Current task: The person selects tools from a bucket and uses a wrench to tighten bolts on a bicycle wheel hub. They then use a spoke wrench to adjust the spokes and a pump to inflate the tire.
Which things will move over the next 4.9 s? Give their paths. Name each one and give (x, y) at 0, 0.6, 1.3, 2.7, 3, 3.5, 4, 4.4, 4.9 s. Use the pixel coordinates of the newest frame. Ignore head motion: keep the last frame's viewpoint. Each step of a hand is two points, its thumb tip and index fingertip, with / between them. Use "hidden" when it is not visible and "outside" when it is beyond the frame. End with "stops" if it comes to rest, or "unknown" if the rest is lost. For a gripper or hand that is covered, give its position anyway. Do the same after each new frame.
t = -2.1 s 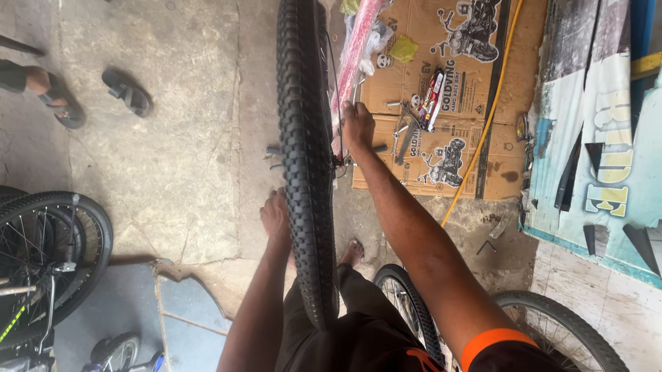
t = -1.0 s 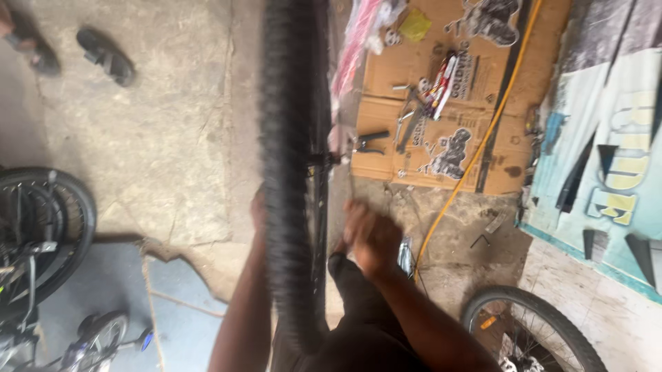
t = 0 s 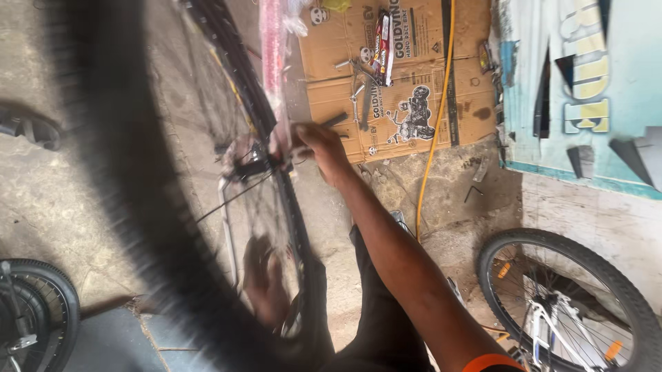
bicycle with pink wrapped frame and knobby tire: (248, 165) (264, 150) (238, 176) (252, 160) stops
flat dark open-ended spanner: (366, 105) (365, 108) (366, 164) (299, 214) (302, 220) (303, 225) (334, 265) (330, 240) (313, 228)
silver L-shaped socket wrench: (302, 150) hidden hidden (290, 189) stops
left hand: (274, 261)/(256, 242) (292, 94)/(284, 90) (287, 245)/(286, 247) (280, 236)/(294, 225) (277, 236)/(293, 223) (273, 235)/(288, 222) (274, 238)/(300, 223) (279, 234)/(295, 223) (279, 237)/(299, 227)
right hand: (293, 127)/(286, 125) (352, 127)/(362, 122) (363, 167)/(366, 170) (286, 193)/(284, 172) (287, 195)/(287, 179) (283, 190)/(284, 163) (326, 244)/(323, 212) (317, 236)/(328, 203) (293, 206)/(290, 189)

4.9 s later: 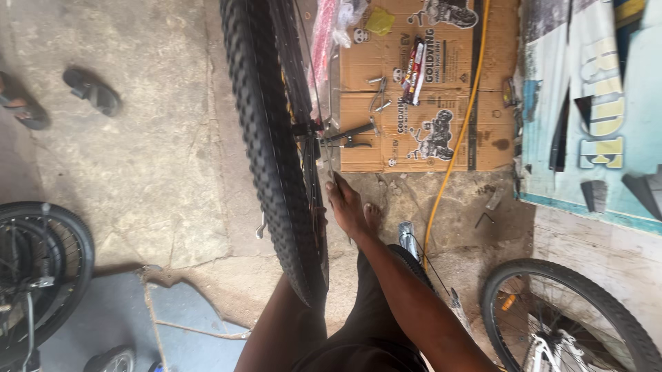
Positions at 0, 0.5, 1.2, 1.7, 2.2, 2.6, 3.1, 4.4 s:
flat dark open-ended spanner: (339, 191) (334, 178) (329, 178) (328, 168) (335, 199) (332, 177) (332, 172) (352, 205)
left hand: (305, 203)/(322, 201) (301, 209)/(316, 203) (301, 209)/(323, 203) (295, 213)/(326, 206) (293, 208)/(321, 197) (302, 199)/(325, 193) (292, 210)/(329, 199) (302, 200)/(322, 192)
right hand: (324, 173)/(322, 162) (324, 171)/(325, 151) (318, 168)/(319, 149) (315, 148)/(314, 130) (319, 167)/(312, 164) (317, 164)/(320, 146) (313, 151)/(312, 129) (339, 182)/(334, 184)

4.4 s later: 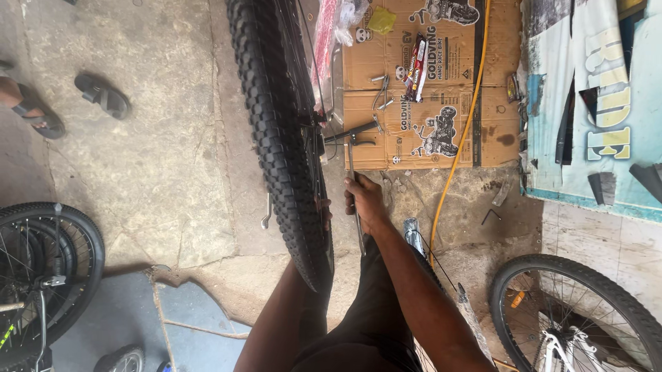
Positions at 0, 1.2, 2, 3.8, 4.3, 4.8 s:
bicycle with pink wrapped frame and knobby tire: (292, 124) (299, 113) (313, 122) (276, 135) (273, 150) (277, 134)
silver L-shaped socket wrench: hidden (333, 96) (338, 60) (331, 125) (333, 163) (335, 148)
left hand: (305, 192)/(325, 185) (250, 203)/(247, 184) (300, 121)/(315, 114) (304, 133)/(317, 125) (294, 132)/(307, 120) (273, 162)/(280, 172)
right hand: (342, 174)/(337, 176) (333, 81)/(332, 82) (333, 82)/(338, 78) (328, 75)/(326, 91) (339, 152)/(336, 156) (338, 151)/(335, 152)

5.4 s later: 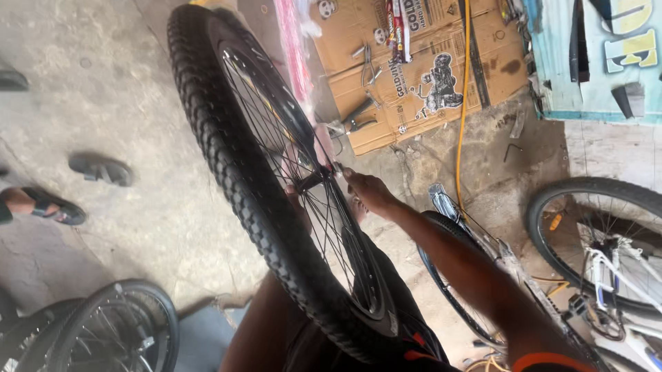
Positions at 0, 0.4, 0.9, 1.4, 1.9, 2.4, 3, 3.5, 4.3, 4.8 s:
bicycle with pink wrapped frame and knobby tire: (295, 184) (301, 183) (300, 186) (306, 186) (307, 188) (300, 183) (296, 184) (290, 179) (354, 166) (358, 168)
silver L-shaped socket wrench: (345, 174) (350, 166) (350, 171) (352, 175) (366, 182) (350, 176) (351, 182) (406, 92) (385, 69) (385, 69)
silver L-shaped socket wrench: hidden hidden hidden hidden hidden hidden hidden hidden (321, 238) (319, 251)
left hand: (292, 199)/(293, 198) (291, 205)/(293, 205) (291, 201)/(294, 203) (293, 196)/(296, 198) (293, 199)/(297, 202) (288, 190)/(294, 194) (291, 192)/(296, 198) (290, 176)/(296, 185) (312, 139)/(315, 141) (312, 138)/(312, 146)
right hand: (353, 170)/(351, 191) (356, 155)/(351, 177) (351, 164)/(346, 174) (349, 171)/(351, 180) (366, 162)/(358, 186) (352, 169)/(349, 183) (353, 177)/(349, 192) (425, 100)/(426, 96) (335, 276)/(340, 270) (343, 314)/(341, 310)

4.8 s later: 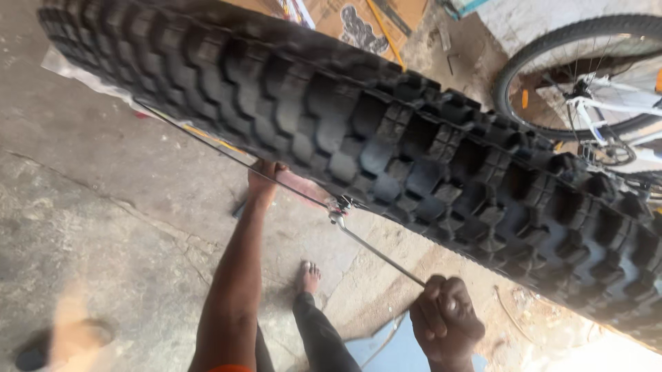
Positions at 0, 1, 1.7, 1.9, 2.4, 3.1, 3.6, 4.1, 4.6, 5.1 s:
bicycle with pink wrapped frame and knobby tire: (341, 155) (346, 142) (350, 139) (352, 143) (336, 165) (336, 158) (311, 176) (304, 172) (313, 151) (312, 169)
silver L-shaped socket wrench: (383, 256) (325, 216) (283, 214) (360, 256) (376, 269) (355, 241) (344, 242) (314, 222) (322, 214) (332, 227)
left hand: (279, 155)/(283, 163) (280, 146)/(285, 163) (279, 148)/(282, 167) (278, 149)/(283, 167) (271, 149)/(275, 155) (257, 188)/(249, 179) (320, 228)/(310, 177) (308, 221)/(304, 175) (300, 212)/(296, 186) (309, 218)/(308, 187)
right hand: (453, 302)/(449, 300) (284, 219)/(282, 216) (204, 224)/(193, 200) (382, 351)/(374, 322) (424, 302)/(419, 291) (398, 275)/(393, 271) (378, 272)/(375, 272) (334, 234)/(339, 219) (348, 238)/(340, 231) (359, 247)/(353, 244)

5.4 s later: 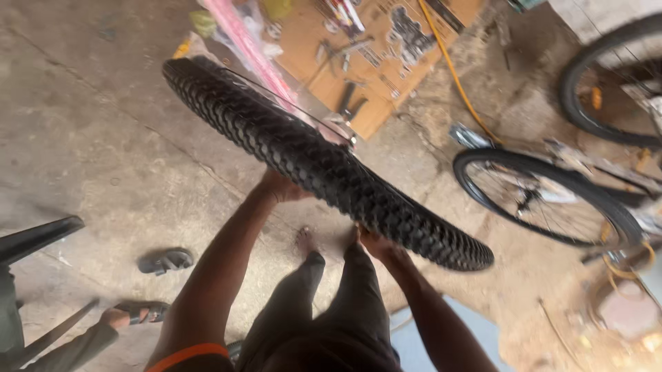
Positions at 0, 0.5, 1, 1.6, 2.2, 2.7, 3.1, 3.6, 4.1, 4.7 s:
bicycle with pink wrapped frame and knobby tire: (316, 165) (317, 144) (322, 147) (318, 147) (256, 78) (256, 78) (256, 78) hidden hidden hidden
silver L-shaped socket wrench: (357, 227) (331, 205) (343, 202) (340, 200) (387, 259) (510, 335) outside outside outside (505, 356)
yellow air hose: (453, 72) (453, 72) (453, 72) (453, 72) (453, 72) (453, 72) (453, 72) (453, 72) (453, 72) (558, 322)
left hand: (325, 190)/(328, 157) (310, 187)/(317, 157) (317, 190)/(320, 157) (316, 187)/(316, 154) (368, 263)/(368, 242) (474, 313)/(475, 302) (506, 328)/(504, 317) (564, 323)/(559, 310) (559, 351)/(556, 340) (548, 316)/(553, 311)
right hand: (360, 214)/(363, 206) (341, 225)/(348, 220) (363, 223)/(368, 221) (358, 218)/(358, 211) (392, 280)/(394, 277) (499, 340)/(490, 341) outside outside outside (507, 353)/(503, 343)

